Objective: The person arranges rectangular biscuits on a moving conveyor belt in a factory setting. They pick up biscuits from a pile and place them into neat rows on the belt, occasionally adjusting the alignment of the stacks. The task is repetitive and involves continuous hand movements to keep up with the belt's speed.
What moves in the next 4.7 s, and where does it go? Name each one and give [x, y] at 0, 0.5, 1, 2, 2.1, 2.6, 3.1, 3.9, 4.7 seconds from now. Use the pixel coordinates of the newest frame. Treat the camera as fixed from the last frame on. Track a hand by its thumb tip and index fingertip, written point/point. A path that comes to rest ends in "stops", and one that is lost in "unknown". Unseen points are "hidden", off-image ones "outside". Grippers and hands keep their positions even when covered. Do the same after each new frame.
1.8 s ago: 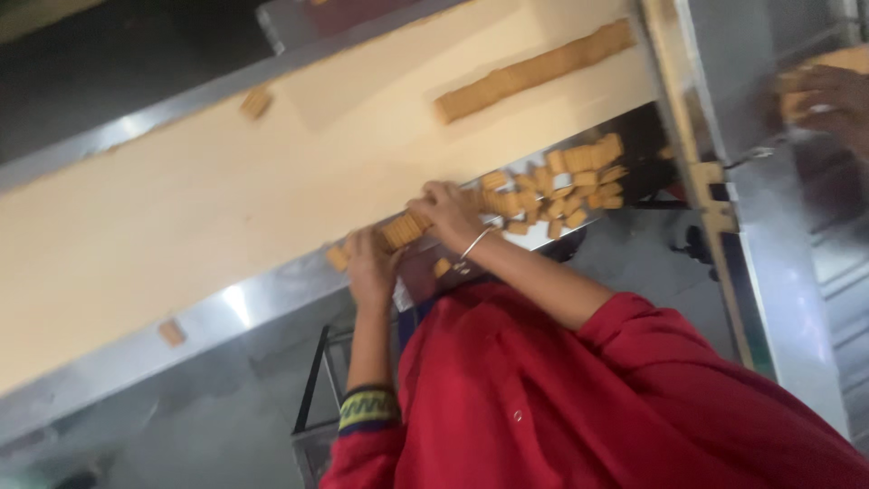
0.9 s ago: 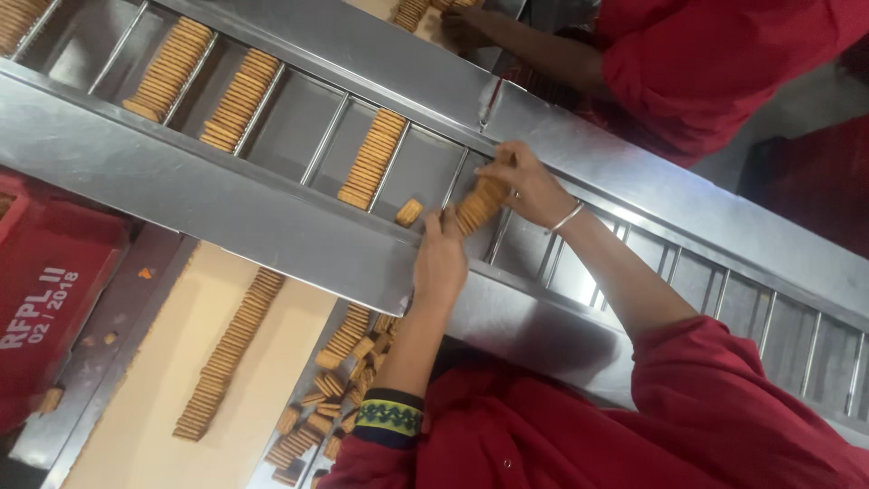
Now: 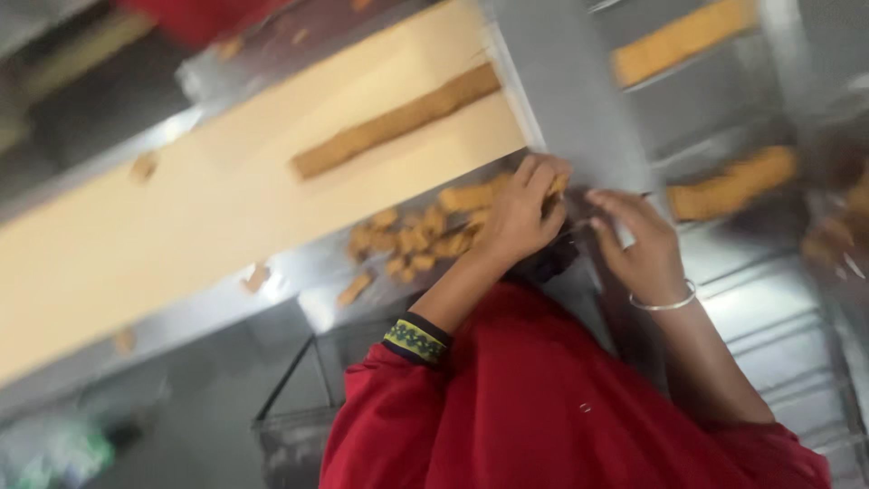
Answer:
stack of biscuits: hidden [387, 251] [406, 262] [274, 264] [264, 266] [251, 268] [275, 250] [707, 139] [754, 128]
left hand: [556, 202]/[561, 176] [366, 290]/[352, 271] [399, 281]/[387, 249] [290, 282]/[261, 255] [291, 286]/[251, 259] [284, 273]/[249, 258] [287, 272]/[261, 251] [631, 177]/[666, 123] [574, 232]/[574, 190]
right hand: [595, 224]/[593, 197] [434, 274]/[423, 245] [445, 268]/[436, 243] [310, 268]/[294, 240] [303, 271]/[284, 248] [307, 258]/[284, 241] [314, 253]/[288, 230] [716, 133]/[711, 119] [584, 206]/[582, 183]

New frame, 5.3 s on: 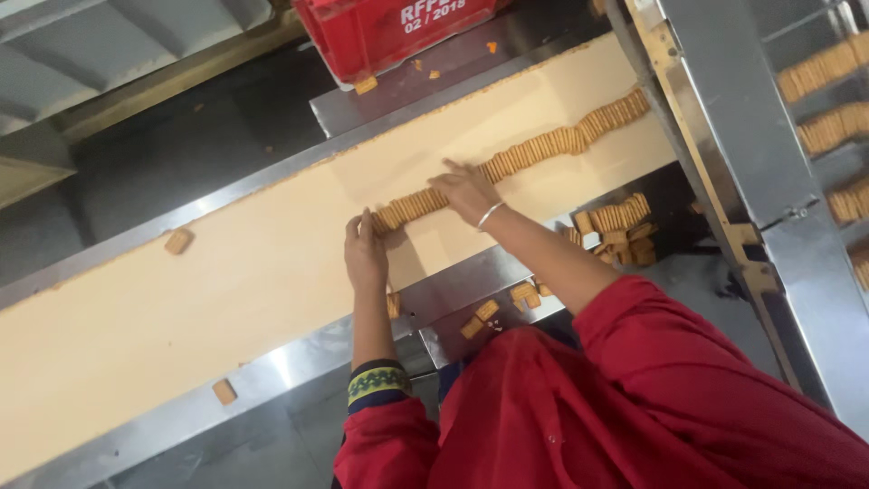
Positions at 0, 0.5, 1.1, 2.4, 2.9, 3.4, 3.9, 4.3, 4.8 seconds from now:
stack of biscuits: [410, 208] [406, 244] outside hidden hidden hidden hidden hidden hidden
stack of biscuits: hidden hidden hidden [461, 214] [461, 214] [461, 214] [461, 214] [437, 234] [405, 255]
rectangular biscuit: [224, 391] [224, 391] [224, 391] [224, 391] [186, 390] [351, 353] hidden hidden hidden
rectangular biscuit: [383, 301] [383, 301] [383, 301] [383, 301] [383, 301] [411, 309] [410, 285] hidden hidden
rectangular biscuit: [398, 281] [398, 281] [398, 281] [398, 281] [401, 307] [421, 302] hidden hidden hidden
rectangular biscuit: hidden [428, 218] [428, 218] [428, 218] [428, 218] [428, 218] [428, 218] [407, 254] hidden
left hand: [371, 236]/[365, 214] [395, 265]/[374, 242] [803, 372]/[834, 332] [391, 327]/[375, 316] [253, 347]/[237, 341] [421, 321]/[413, 314] [417, 288]/[408, 272] [400, 265]/[386, 248] [404, 291]/[380, 261]
right hand: [450, 198]/[432, 182] [407, 252]/[397, 228] [848, 366]/outside [487, 320]/[469, 310] [420, 308]/[404, 301] [427, 308]/[421, 293] [421, 291]/[419, 274] [416, 260]/[403, 244] [444, 249]/[415, 227]

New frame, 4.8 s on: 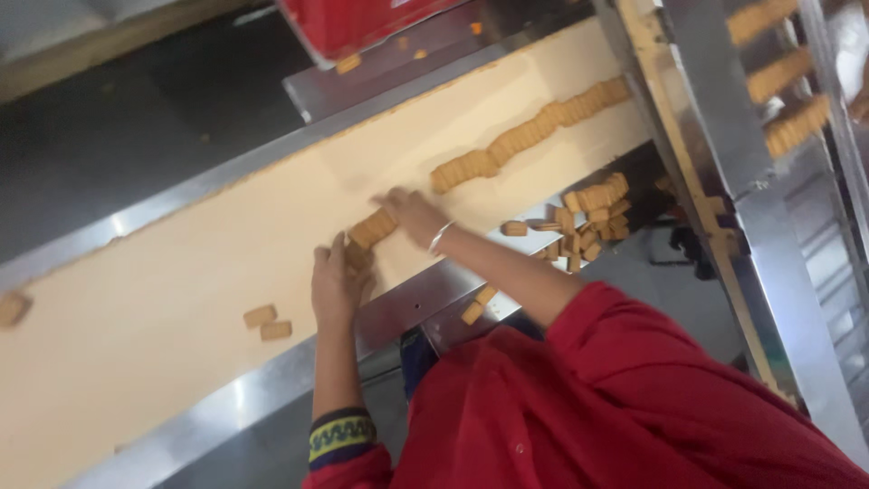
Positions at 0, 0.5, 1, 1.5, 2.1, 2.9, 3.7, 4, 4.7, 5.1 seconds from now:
stack of biscuits: [371, 230] [436, 274] [842, 340] outside outside outside hidden hidden hidden hidden
stack of biscuits: [464, 168] [464, 168] [464, 168] [464, 168] [464, 168] [449, 233] [615, 308] [868, 342] outside outside
left hand: [372, 268]/[344, 238] [432, 277]/[409, 253] [812, 365]/[849, 321] outside [723, 308]/[739, 291] [433, 269]/[425, 241] [617, 345]/[615, 299] outside [868, 370]/outside [573, 314]/[573, 304]
right hand: [410, 222]/[377, 200] [441, 271]/[437, 246] [842, 355]/outside outside outside [493, 221]/[477, 206] [676, 321]/[671, 296] outside outside [623, 312]/[624, 287]

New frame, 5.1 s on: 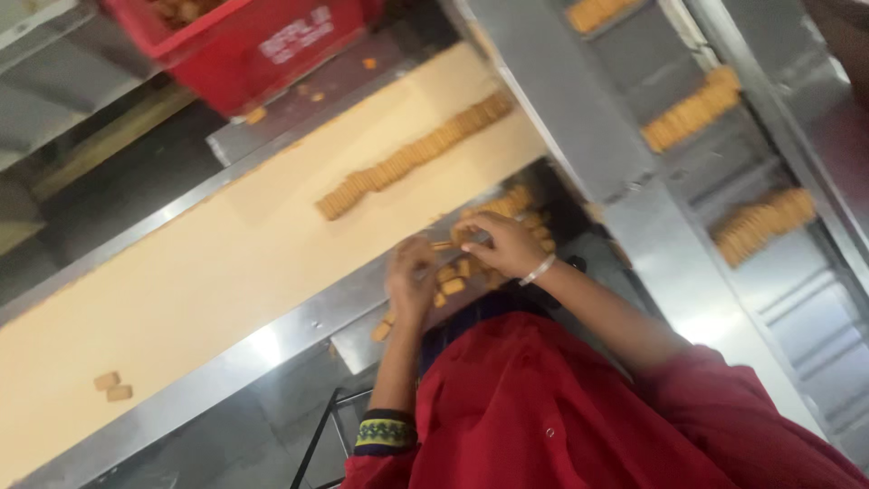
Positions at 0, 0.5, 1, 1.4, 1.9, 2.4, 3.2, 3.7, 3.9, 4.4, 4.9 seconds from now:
stack of biscuits: [353, 190] [344, 223] [334, 254] [505, 256] [751, 170] [733, 132] [705, 76] [705, 76] [705, 76] [705, 76] hidden
stack of biscuits: hidden [398, 157] [398, 157] [398, 157] [398, 157] [398, 157] [361, 204] [430, 233] [645, 210] [766, 179] [802, 127]
left hand: [432, 260]/[428, 251] [339, 254]/[323, 234] [344, 278]/[319, 258] [490, 279]/[462, 237] [687, 184]/[705, 153] [613, 225]/[612, 174] [348, 232]/[325, 220] [423, 260]/[394, 230] [598, 252]/[584, 210] [694, 205]/[713, 170] [580, 256]/[573, 218]
right hand: [466, 248]/[462, 227] [398, 207]/[371, 191] [355, 240]/[341, 231] [520, 250]/[503, 225] [750, 179]/[758, 128] [643, 168]/[649, 156] [403, 191]/[384, 178] [451, 231]/[434, 206] [647, 201]/[654, 179] [801, 166]/[784, 137] [584, 268]/[571, 229]

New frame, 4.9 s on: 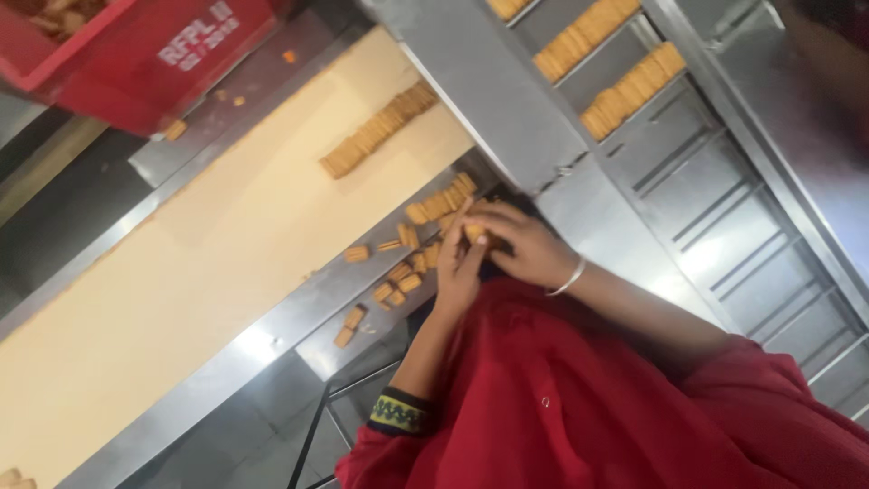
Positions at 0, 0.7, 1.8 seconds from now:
stack of biscuits: [441, 200] [424, 225] [369, 247]
left hand: [481, 237]/[470, 202] [394, 303]/[389, 291] [363, 270]/[337, 239]
right hand: [485, 247]/[464, 214] [421, 244]/[418, 207] [392, 263]/[368, 221]

